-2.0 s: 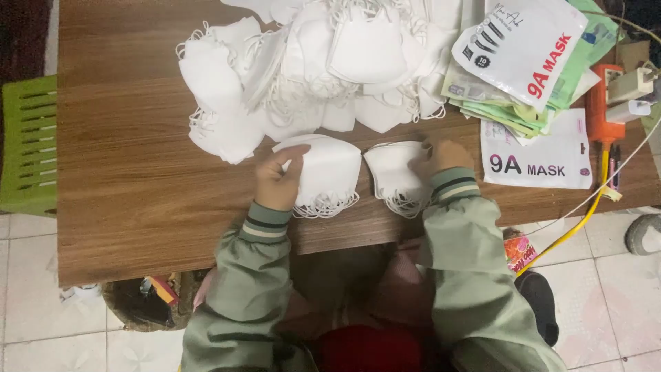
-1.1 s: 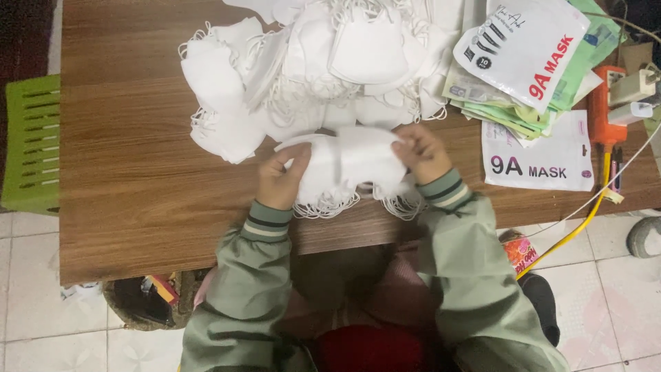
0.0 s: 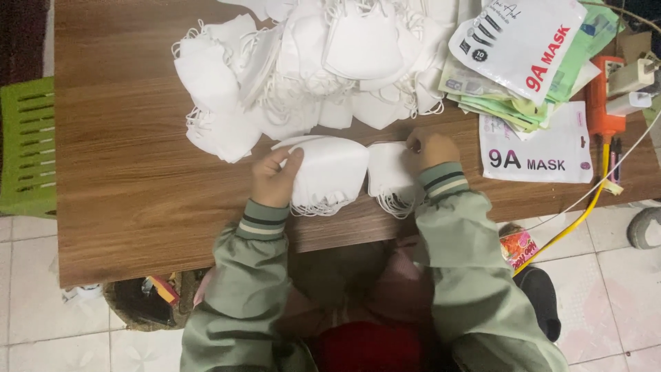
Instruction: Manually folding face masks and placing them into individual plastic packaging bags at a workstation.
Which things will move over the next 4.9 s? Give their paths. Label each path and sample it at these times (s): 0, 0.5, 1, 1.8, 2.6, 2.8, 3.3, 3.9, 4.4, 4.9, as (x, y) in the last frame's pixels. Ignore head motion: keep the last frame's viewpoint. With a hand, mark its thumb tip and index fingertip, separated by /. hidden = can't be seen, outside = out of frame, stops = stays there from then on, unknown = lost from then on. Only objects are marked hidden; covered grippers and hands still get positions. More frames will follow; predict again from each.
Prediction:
white face mask: (395, 168) (391, 140) (346, 171) (319, 153) (320, 159) (322, 161) hidden hidden hidden hidden
white face mask: hidden hidden hidden (395, 169) (393, 164) (395, 130) (339, 170) (315, 151) (323, 161) hidden
white face mask: hidden hidden hidden hidden hidden hidden hidden (396, 168) (400, 163) (355, 174)
left hand: (300, 148)/(304, 151) (308, 151)/(310, 152) (319, 154)/(325, 152) (279, 140)/(288, 159) (283, 145)/(289, 162) (288, 146)/(295, 153) (311, 155)/(315, 159) (280, 146)/(261, 125) (297, 154)/(292, 140) (322, 159)/(318, 152)
right hand: (411, 152)/(410, 146) (424, 121)/(421, 119) (369, 145)/(364, 144) (408, 165)/(420, 144) (415, 150)/(417, 146) (423, 123)/(430, 123) (360, 155)/(366, 153) (398, 165)/(416, 139) (407, 148)/(416, 141) (356, 159)/(361, 154)

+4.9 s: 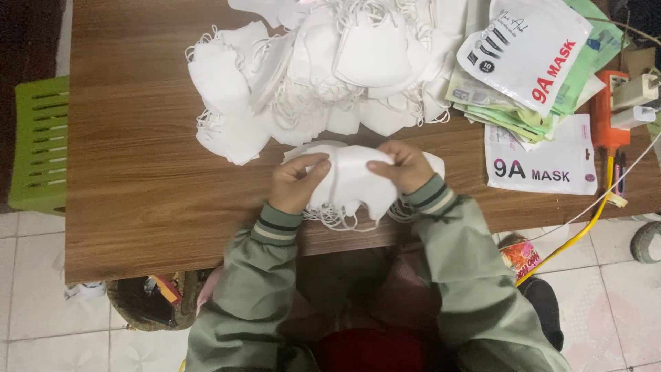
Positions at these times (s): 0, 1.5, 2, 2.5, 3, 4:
white face mask: (362, 179) (333, 176) (332, 175) (333, 170) hidden hidden
white face mask: hidden (400, 167) (406, 156) (427, 132) (351, 166) (333, 164)
left hand: (330, 163)/(326, 156) (313, 158)/(307, 156) (314, 158)/(307, 155) (305, 149)/(306, 147) (322, 152)/(326, 149) (299, 151)/(302, 146)
right hand: (363, 164)/(368, 159) (407, 165)/(425, 148) (422, 143)/(431, 131) (433, 129)/(444, 127) (361, 153)/(369, 150) (405, 156)/(420, 131)

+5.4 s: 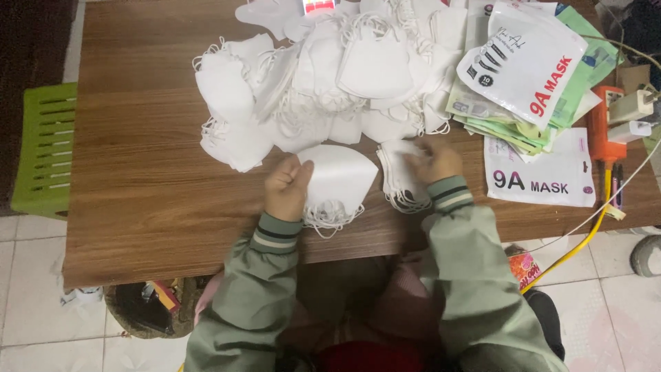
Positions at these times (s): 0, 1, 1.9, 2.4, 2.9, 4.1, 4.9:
white face mask: (406, 165) (410, 147) (339, 180) (336, 182) hidden hidden hidden
white face mask: hidden hidden (406, 166) (404, 166) (393, 157) (336, 175) (337, 178)
left hand: (311, 163)/(313, 154) (313, 167)/(315, 158) (314, 163)/(317, 170) (313, 167)/(314, 176) (316, 160)/(321, 161) (302, 160)/(311, 157) (305, 162)/(312, 158)
right hand: (407, 154)/(415, 142) (413, 145)/(427, 130) (403, 156)/(415, 137) (408, 165)/(425, 152) (401, 156)/(409, 144) (410, 165)/(428, 147) (409, 168)/(421, 159)

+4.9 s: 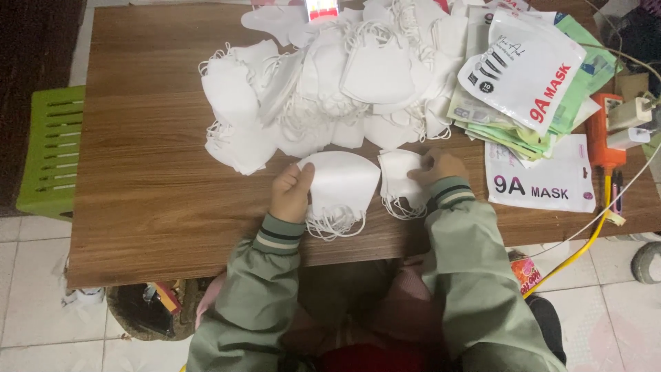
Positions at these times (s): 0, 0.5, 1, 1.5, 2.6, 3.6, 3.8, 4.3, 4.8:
stack of white face masks: (337, 196) (337, 196) (332, 195) (327, 198) (326, 208) (331, 201) (331, 202) (331, 214) (331, 214)
white face mask: (404, 174) (403, 174) (401, 170) (375, 181) (339, 190) (337, 177) (336, 180) (335, 183) hidden
white face mask: hidden hidden hidden hidden hidden (403, 178) (402, 175) (388, 167) (345, 185)
left hand: (309, 165)/(316, 161) (308, 166)/(313, 161) (307, 163)/(313, 159) (323, 161)/(325, 164) (305, 166)/(317, 169) (319, 170)/(320, 158) (318, 169)/(321, 158) (322, 165)/(323, 158) (323, 166)/(322, 171)
right hand: (411, 172)/(423, 163) (415, 171)/(423, 159) (416, 157)/(423, 152) (384, 161)/(386, 151) (353, 177)/(355, 169) (406, 175)/(416, 161) (410, 163)/(413, 155) (405, 147)/(409, 140) (360, 168)/(368, 152)

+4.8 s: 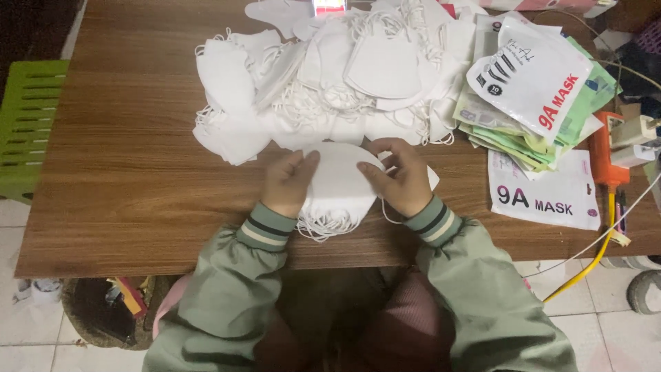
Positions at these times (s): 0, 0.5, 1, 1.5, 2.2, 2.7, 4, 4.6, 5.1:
stack of white face masks: (333, 198) (333, 198) (333, 198) (333, 198) (333, 198) (333, 198) (333, 198) (312, 198) (371, 182)
white face mask: (343, 180) (334, 169) (333, 171) (335, 176) (343, 173) (338, 176) hidden hidden hidden
white face mask: (426, 180) (426, 180) (426, 180) (426, 180) (426, 180) (402, 177) (336, 186) (261, 138) (273, 145)
left hand: (320, 158)/(318, 164) (304, 149)/(312, 152) (307, 147)/(313, 149) (315, 149)/(316, 150) (329, 150)/(327, 148) (315, 163)/(322, 153) (331, 159)/(328, 168) (241, 134)/(237, 123) (239, 129)/(242, 123)
right hand: (362, 161)/(371, 144) (365, 169)/(374, 153) (362, 170)/(372, 155) (355, 174)/(366, 165) (372, 153)/(373, 151) (404, 174)/(421, 152) (345, 170)/(348, 160) (318, 195)/(318, 170) (378, 200)/(363, 182)

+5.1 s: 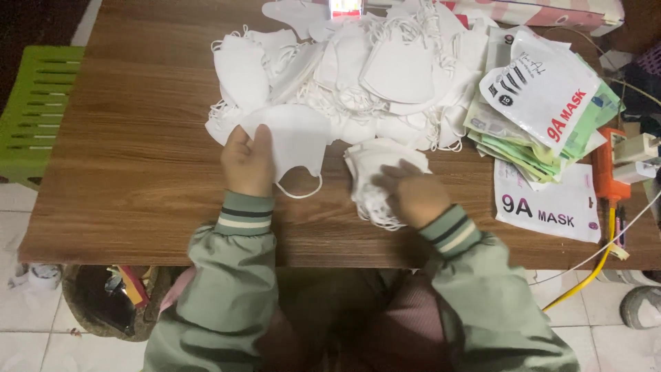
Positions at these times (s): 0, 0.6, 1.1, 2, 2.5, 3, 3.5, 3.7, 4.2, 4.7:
white face mask: (292, 138) (325, 162) (322, 162) (326, 165) (324, 165) (325, 167) (324, 174) (321, 186) (323, 195) (317, 165)
white face mask: hidden (391, 170) (391, 170) (393, 170) (391, 171) (392, 174) (367, 188) (355, 188) (350, 187) (322, 156)
left hand: (258, 121)/(259, 116) (295, 141)/(301, 135) (310, 139)/(317, 133) (320, 147)/(317, 144) (320, 148)/(320, 145) (317, 144)/(320, 144) (336, 155)/(336, 152) (342, 156)/(343, 149) (347, 160)/(349, 155) (303, 141)/(306, 132)
right hand: (388, 200)/(374, 182) (389, 182)/(396, 149) (389, 184)/(401, 164) (405, 162)/(401, 146) (405, 168)/(405, 152) (403, 170)/(403, 163) (371, 172)/(379, 163) (364, 173)/(372, 163) (360, 170)/(368, 162) (381, 171)/(403, 138)

